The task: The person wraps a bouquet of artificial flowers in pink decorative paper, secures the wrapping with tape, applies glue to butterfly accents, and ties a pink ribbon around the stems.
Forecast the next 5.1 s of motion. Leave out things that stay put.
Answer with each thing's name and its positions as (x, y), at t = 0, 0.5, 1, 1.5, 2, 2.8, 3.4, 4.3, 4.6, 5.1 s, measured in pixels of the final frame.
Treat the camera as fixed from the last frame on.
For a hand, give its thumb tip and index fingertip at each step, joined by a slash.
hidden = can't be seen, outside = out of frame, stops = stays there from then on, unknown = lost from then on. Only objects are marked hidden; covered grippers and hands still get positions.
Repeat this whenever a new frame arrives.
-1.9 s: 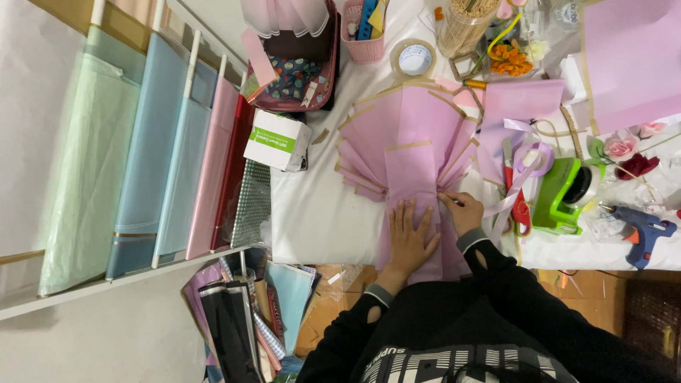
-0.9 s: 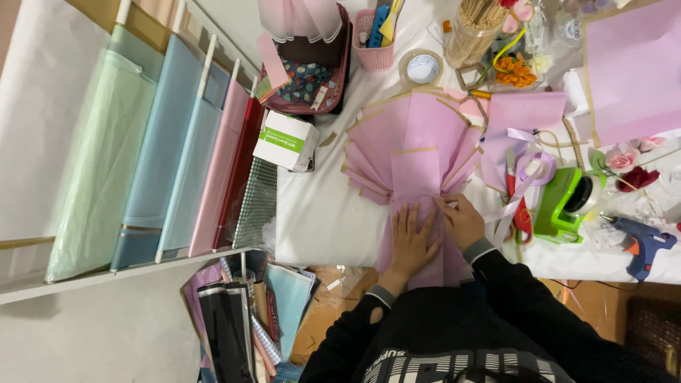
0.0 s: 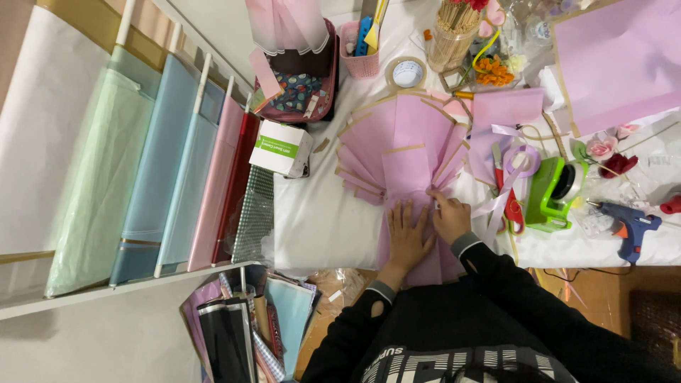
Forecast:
pink-wrapped flower bouquet: (406, 179) (407, 180) (407, 180) (407, 182) (407, 183) (405, 181) (403, 171) (402, 168) stops
left hand: (437, 233)/(430, 205) (437, 232)/(428, 205) (436, 235)/(417, 208) (433, 233)/(420, 210) (431, 234)/(420, 211) (432, 232)/(416, 206) (431, 226)/(416, 202) stops
right hand: (437, 209)/(430, 194) (473, 208)/(469, 193) (557, 211)/(559, 218) (562, 217)/(562, 222) (556, 232)/(556, 237) (482, 210)/(483, 208) (388, 189)/(387, 187) (387, 190)/(388, 188) (388, 187)/(390, 181) (388, 184)/(396, 177)

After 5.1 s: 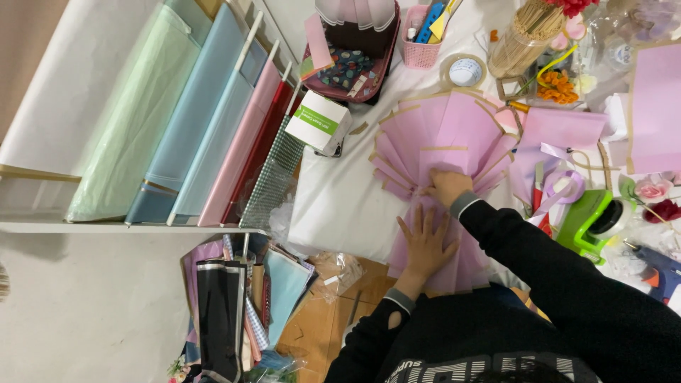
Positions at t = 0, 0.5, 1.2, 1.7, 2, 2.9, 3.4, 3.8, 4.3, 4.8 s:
pink-wrapped flower bouquet: (442, 173) (442, 175) (443, 172) (443, 178) (445, 184) (472, 166) (473, 194) (451, 191) (447, 189) (444, 189)
left hand: (459, 240)/(450, 212) (459, 238)/(450, 210) (461, 241)/(451, 212) (464, 243)/(452, 213) (434, 227)/(421, 211) (459, 230)/(426, 203) (474, 234)/(443, 201) (404, 224)/(406, 206) (420, 205)/(409, 203) (425, 211)/(415, 208)
right hand: (425, 189)/(434, 184) (428, 194)/(432, 197) (417, 191)/(421, 194) (422, 194)/(419, 191) (489, 190)/(492, 184) (451, 258)/(486, 243) (458, 275)/(471, 262) (633, 343)/(655, 334) (626, 323)/(668, 308) (623, 312)/(658, 301)

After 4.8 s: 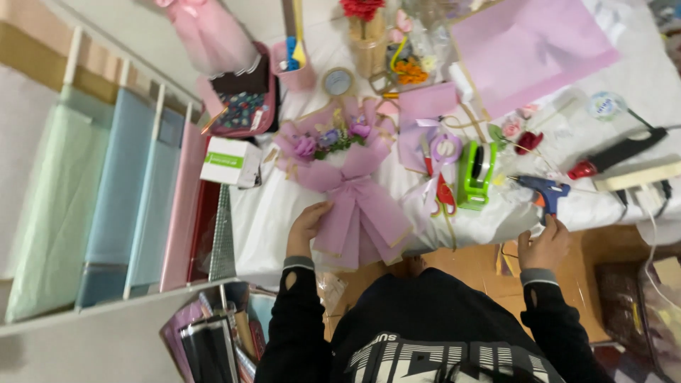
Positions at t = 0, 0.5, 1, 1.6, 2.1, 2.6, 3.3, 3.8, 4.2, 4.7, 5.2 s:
pink-wrapped flower bouquet: (344, 177) (346, 178) (333, 177) (333, 177) (333, 177) (333, 177) (333, 177) (340, 178) (342, 175) (356, 169) (338, 176)
light pink satin ribbon: (436, 176) (436, 176) (433, 169) (422, 148) (345, 190) (327, 181) (329, 184) (407, 155) (407, 153) (429, 161) (396, 173)
left hand: (335, 201)/(332, 202) (335, 208)/(328, 208) (321, 231)/(318, 229) (348, 226)/(342, 219) (338, 172)/(348, 172) (263, 178)/(271, 173) (317, 189)/(320, 182) (326, 191)/(325, 190) (335, 198)/(329, 185) (344, 197)/(337, 176) (334, 192)/(333, 190)
right hand: (527, 233)/(544, 212) (405, 209)/(403, 198) (435, 161)/(447, 160) (433, 131)/(440, 119) (363, 176)/(362, 179) (410, 164)/(411, 168) (371, 185)/(368, 188) (445, 151)/(444, 156) (430, 161)/(431, 157) (378, 169)/(384, 158) (426, 175)/(433, 171)

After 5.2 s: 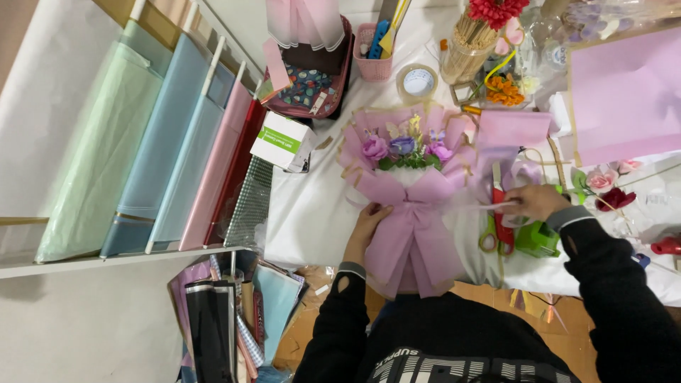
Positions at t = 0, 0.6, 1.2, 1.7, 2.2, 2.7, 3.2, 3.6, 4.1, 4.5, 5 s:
pink-wrapped flower bouquet: (409, 195) (378, 225) stops
light pink satin ribbon: (473, 207) (451, 204) (436, 206) (423, 213) (426, 208) (440, 203) (436, 177) (430, 200) (483, 230) (492, 258) (499, 206)
left hand: (395, 207)/(389, 202) (322, 206)/(324, 197) (252, 185)/(217, 172) (198, 173)/(141, 188) (166, 160)/(103, 191) (258, 145)/(243, 117) (424, 149)/(432, 109) (436, 197)/(474, 163) (402, 230)/(419, 218) (454, 263)/(486, 238) (468, 186)/(461, 197)
right hand: (498, 212)/(503, 208) (557, 184)/(562, 185) (575, 180)/(582, 184) (578, 163)/(583, 169) (597, 148)/(609, 151) (549, 137)/(562, 139) (450, 162)/(461, 135) (502, 177)/(476, 168) (601, 237)/(568, 225) (560, 267)/(544, 253) (523, 228)/(545, 230)

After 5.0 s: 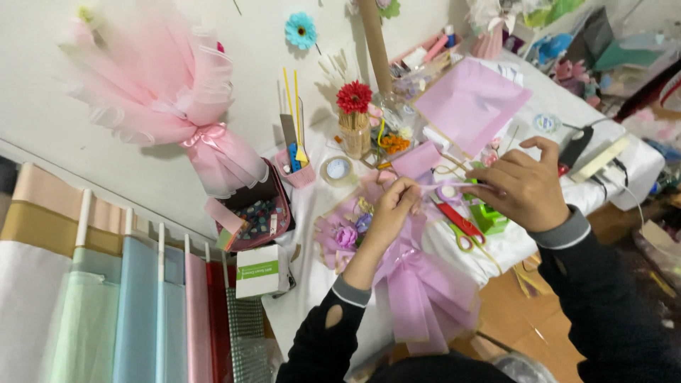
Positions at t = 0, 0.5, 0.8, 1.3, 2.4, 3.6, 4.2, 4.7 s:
light pink satin ribbon: (442, 187) (442, 178) (446, 181) (432, 174) (452, 163) (521, 311) (479, 342) (481, 339)
left hand: (417, 190)/(419, 200) (383, 194)/(386, 195) (377, 155)/(369, 135) (451, 90)/(448, 79) (456, 173)/(457, 172) (405, 268)/(414, 259) (404, 269)/(410, 266) (406, 263)/(406, 265)
right hand: (462, 187)/(473, 180) (499, 140)/(499, 143) (475, 136)/(475, 138) (453, 138)/(461, 98) (482, 109)/(482, 123) (655, 361)/(654, 353) outside outside

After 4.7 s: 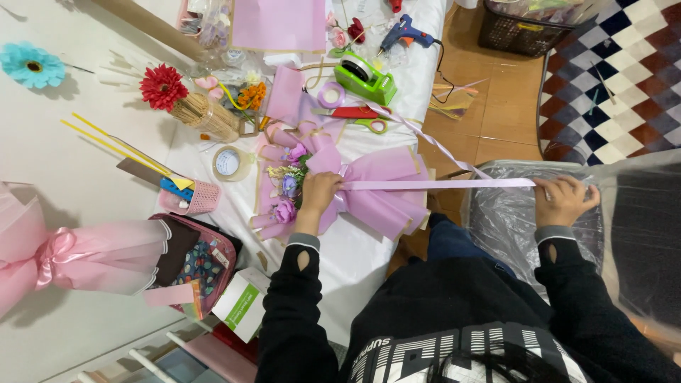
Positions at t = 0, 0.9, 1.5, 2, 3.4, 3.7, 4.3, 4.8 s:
light pink satin ribbon: (436, 184) (360, 128) (313, 139) (331, 129) (321, 138) (321, 140) (321, 161) (323, 149)
green-handled scissors: (369, 123) (369, 123) (369, 123) (369, 124) (430, 76) (425, 77) (418, 75) (416, 80)
left hand: (341, 183)/(343, 184) (361, 136)/(354, 132) (312, 147)/(314, 154) (340, 126)/(340, 135) (345, 85)/(335, 81) (347, 87)/(332, 77) (339, 101)/(318, 92) (367, 91)/(347, 77)
right hand: (538, 176)/(538, 177) (360, 109)/(359, 114) (387, 119)/(392, 116) (378, 133)/(378, 115) (482, 51)/(469, 105) (474, 55)/(464, 105) (469, 53)/(458, 105) (472, 56)/(457, 109)

